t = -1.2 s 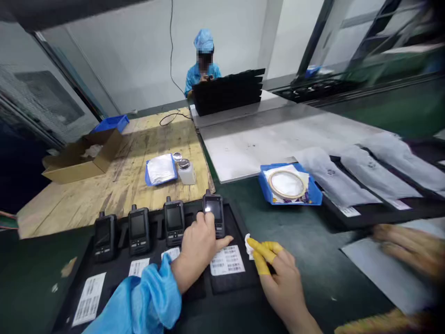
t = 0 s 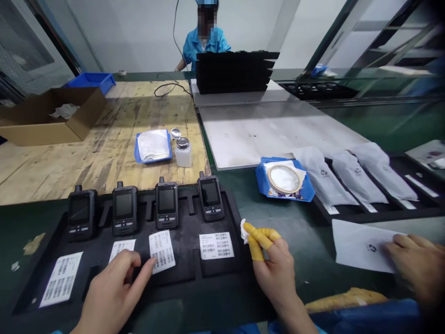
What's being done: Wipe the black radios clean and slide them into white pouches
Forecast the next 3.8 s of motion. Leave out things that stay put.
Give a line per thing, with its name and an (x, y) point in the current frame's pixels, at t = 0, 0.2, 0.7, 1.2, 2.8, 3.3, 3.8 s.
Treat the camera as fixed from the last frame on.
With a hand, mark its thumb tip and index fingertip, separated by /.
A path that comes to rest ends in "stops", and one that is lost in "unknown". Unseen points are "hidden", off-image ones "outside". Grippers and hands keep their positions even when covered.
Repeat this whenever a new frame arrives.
small white wipe: (244, 231) (228, 210) (202, 219) (176, 216) hidden (165, 234) (161, 256)
left hand: (150, 262)/(135, 274) (137, 271)/(129, 268) (138, 274)/(136, 270) (138, 277)/(140, 280) unknown
right hand: (254, 240)/(247, 227) (241, 218)/(230, 208) (213, 222)/(207, 227) (196, 218)/(178, 215) unknown

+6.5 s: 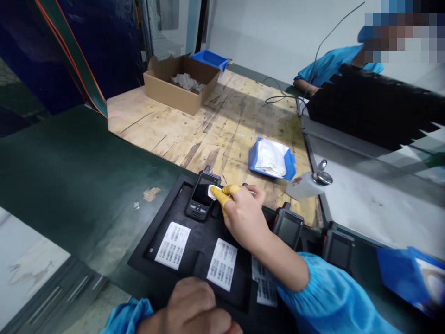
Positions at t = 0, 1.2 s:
small white wipe: (212, 192) (203, 186)
left hand: (222, 311)/(218, 323) (196, 265)/(202, 266)
right hand: (226, 200)/(222, 206) (208, 197)/(206, 202)

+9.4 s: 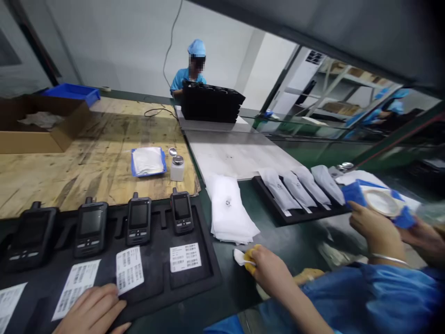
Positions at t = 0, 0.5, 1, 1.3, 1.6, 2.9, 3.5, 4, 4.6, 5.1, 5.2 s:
black radio: (182, 212) (182, 212) (182, 212) hidden hidden (179, 216) (187, 177) (171, 198) (172, 200) (178, 199) (179, 197)
white pouch: (228, 206) (228, 206) (227, 193) (186, 217) (174, 246) (129, 281) (136, 286) (145, 285) (152, 281) (157, 275) (160, 270)
right hand: (251, 268)/(246, 268) (230, 188)/(233, 184) (229, 182)/(232, 176) (198, 211)/(198, 188) (201, 207)/(201, 189) (159, 205)/(170, 191) (191, 158)/(203, 138) (165, 179)/(174, 147) (165, 182)/(169, 163) (168, 186)/(172, 168) (170, 185)/(173, 169)

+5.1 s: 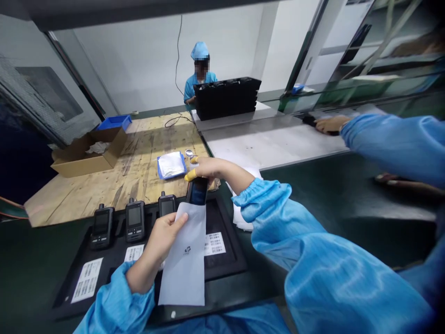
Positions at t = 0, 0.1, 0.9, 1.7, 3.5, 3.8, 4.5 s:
black radio: (197, 193) (198, 191) (200, 193) (185, 220) (205, 224) (210, 237) hidden
white pouch: (185, 254) (187, 250) (191, 253) (184, 223) (203, 213) (209, 228) (207, 240)
left hand: (190, 214)/(189, 223) (192, 212)/(190, 222) (196, 213)/(193, 222) (181, 192)/(184, 188) unknown
right hand: (185, 182)/(188, 166) (186, 181)/(190, 167) (189, 182)/(193, 169) (164, 180)/(172, 150) (208, 192)/(208, 186) (217, 210)/(212, 195) (254, 181)/(255, 182)

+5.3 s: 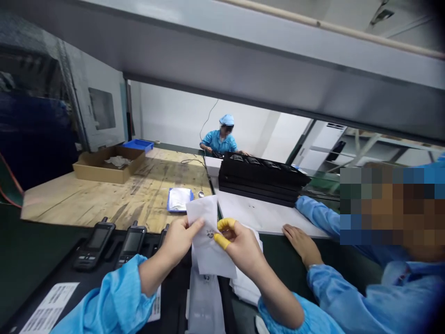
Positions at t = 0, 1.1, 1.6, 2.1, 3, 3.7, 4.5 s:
black radio: (164, 236) (164, 236) (164, 236) (165, 253) (178, 220) (163, 237) (162, 263)
white pouch: (210, 236) (93, 258) (95, 276) (107, 302) (143, 289) (155, 264) (165, 244)
left hand: (209, 221)/(208, 222) (107, 244)/(105, 242) (103, 258)/(105, 259) (123, 277)/(121, 276) (158, 256)/(154, 261) (161, 243)/(159, 244) (158, 229)/(154, 243)
right hand: (216, 236)/(217, 228) (172, 227)/(178, 232) unknown

